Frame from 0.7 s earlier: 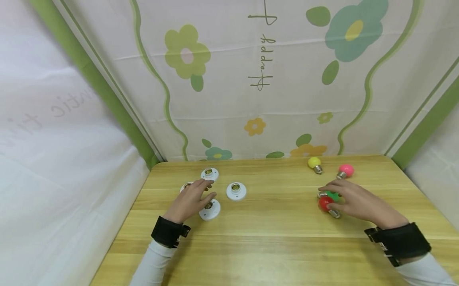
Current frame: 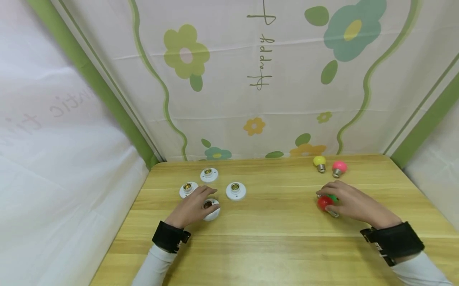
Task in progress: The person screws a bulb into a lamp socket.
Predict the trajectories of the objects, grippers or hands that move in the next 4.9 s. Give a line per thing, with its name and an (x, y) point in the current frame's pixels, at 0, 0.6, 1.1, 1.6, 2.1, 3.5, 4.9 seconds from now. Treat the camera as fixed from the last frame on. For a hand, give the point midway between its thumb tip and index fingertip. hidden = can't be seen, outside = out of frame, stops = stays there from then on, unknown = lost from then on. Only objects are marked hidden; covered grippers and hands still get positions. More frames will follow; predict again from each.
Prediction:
red light bulb: (325, 204) (324, 204) (323, 205) (322, 204) (321, 203) (318, 197) (314, 194)
left hand: (217, 201) (216, 209) (214, 212) (214, 212) (215, 212) (216, 211) (220, 211)
right hand: (323, 204) (323, 206) (324, 206) (322, 206) (321, 205) (316, 200) (313, 196)

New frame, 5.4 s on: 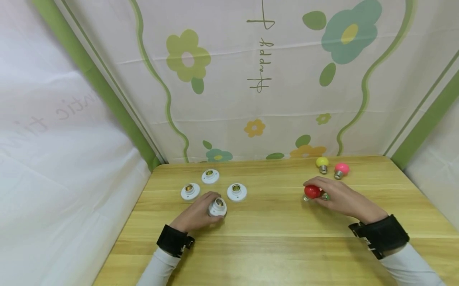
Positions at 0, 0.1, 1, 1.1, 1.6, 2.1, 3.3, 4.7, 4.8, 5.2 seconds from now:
red light bulb: (312, 192) (311, 192) (307, 190) (306, 190) (303, 190) (301, 191) (296, 190) (292, 191) stops
white round lamp socket: (218, 207) (219, 207) (223, 205) (225, 205) (229, 204) (232, 203) (241, 200) (256, 199) (257, 199) (260, 201)
left hand: (222, 210) (222, 210) (228, 209) (228, 209) (233, 208) (236, 207) (245, 205) (261, 203) (262, 203) (265, 204)
right hand: (312, 195) (312, 194) (307, 193) (306, 193) (302, 193) (300, 194) (295, 194) (291, 195) stops

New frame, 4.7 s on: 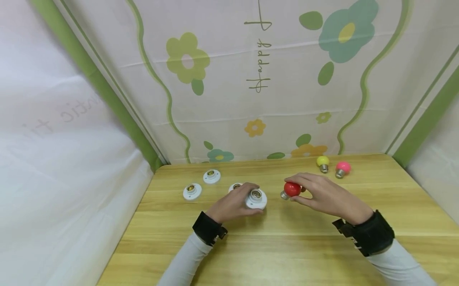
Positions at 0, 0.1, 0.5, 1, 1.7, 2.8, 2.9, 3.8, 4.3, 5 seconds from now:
red light bulb: (291, 190) (291, 190) (288, 190) (285, 190) (282, 189) (273, 193) stops
white round lamp socket: (256, 199) (257, 199) (260, 200) (263, 200) (268, 201) (272, 205) stops
left hand: (261, 202) (262, 202) (265, 203) (269, 204) (275, 204) (280, 203) stops
right hand: (290, 193) (290, 194) (287, 194) (283, 195) (281, 192) (273, 195) stops

